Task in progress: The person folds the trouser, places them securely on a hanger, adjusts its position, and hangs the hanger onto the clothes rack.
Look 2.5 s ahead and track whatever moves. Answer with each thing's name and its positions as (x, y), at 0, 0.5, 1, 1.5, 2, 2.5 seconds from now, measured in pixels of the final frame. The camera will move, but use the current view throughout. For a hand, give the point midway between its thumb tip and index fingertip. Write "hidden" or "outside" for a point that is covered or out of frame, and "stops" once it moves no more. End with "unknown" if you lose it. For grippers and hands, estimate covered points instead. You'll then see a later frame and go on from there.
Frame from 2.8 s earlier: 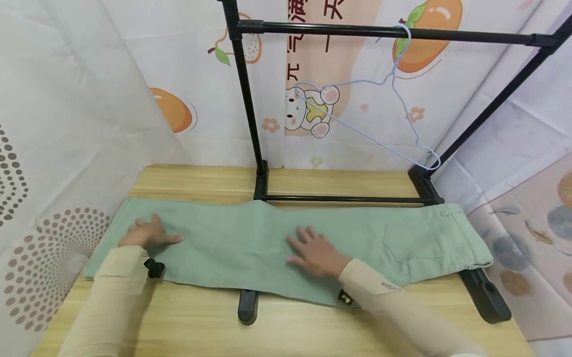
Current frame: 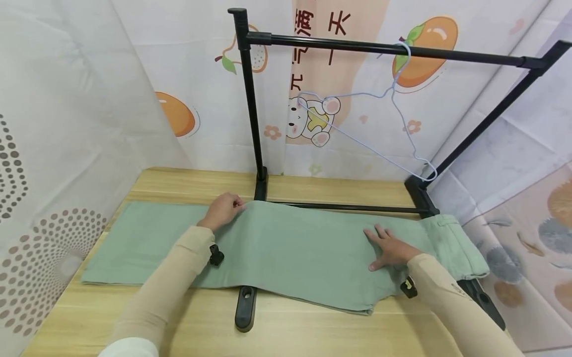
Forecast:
left hand: (238, 207) (194, 231) unknown

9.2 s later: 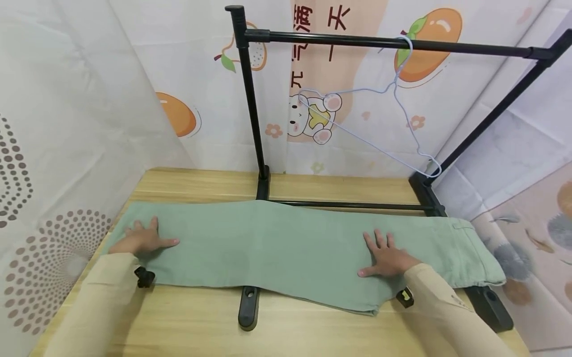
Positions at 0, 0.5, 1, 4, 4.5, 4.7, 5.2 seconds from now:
right hand: (361, 255) (331, 238) (401, 236) (390, 246) stops

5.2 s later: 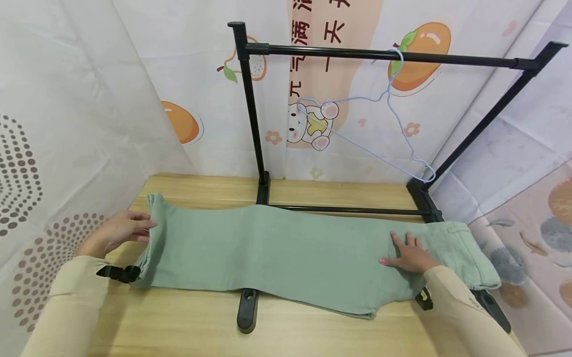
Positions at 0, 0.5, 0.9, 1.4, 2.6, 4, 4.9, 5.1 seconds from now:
light green trousers: (304, 256) (309, 257) (313, 257) (320, 259) (331, 260) (330, 260) (340, 251) (343, 252)
left hand: (147, 221) (167, 219) (182, 217) (206, 219) (262, 218) (266, 218) (271, 217) (272, 217)
right hand: (388, 249) (388, 249) (386, 248) (383, 249) (383, 249) (346, 241) (288, 246) (283, 243)

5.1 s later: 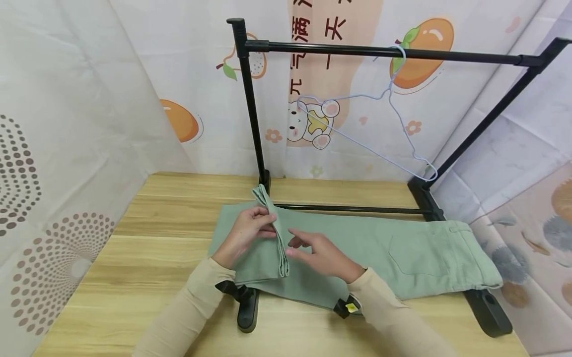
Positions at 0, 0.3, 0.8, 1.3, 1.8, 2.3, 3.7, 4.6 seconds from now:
light green trousers: (343, 252) (342, 254) (340, 256) (341, 256) (342, 253) (341, 262) (340, 259) (297, 258)
left hand: (272, 217) (273, 218) (273, 217) (273, 215) (273, 230) (264, 266) (216, 256) (154, 238)
right hand: (283, 243) (274, 252) (278, 257) (279, 253) (292, 237) (298, 229) (319, 214) (271, 194)

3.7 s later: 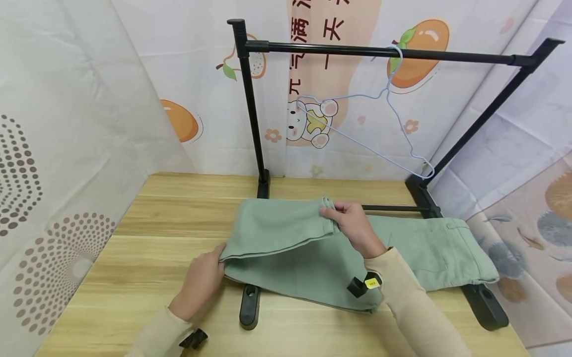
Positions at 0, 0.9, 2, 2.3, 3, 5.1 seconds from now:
light green trousers: (340, 256) (297, 255) (302, 259) (306, 256) (316, 255) (329, 262)
left hand: (217, 254) (156, 237) (172, 259) (180, 259) (199, 260) (230, 266)
right hand: (319, 212) (271, 192) (302, 192) (322, 198) (370, 208) (406, 250)

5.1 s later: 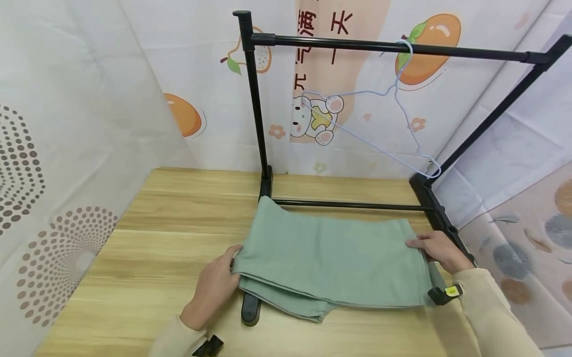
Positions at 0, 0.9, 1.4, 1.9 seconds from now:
left hand: (233, 263) (242, 260) (243, 269) (250, 262)
right hand: (410, 249) (419, 253) (426, 261) (428, 258)

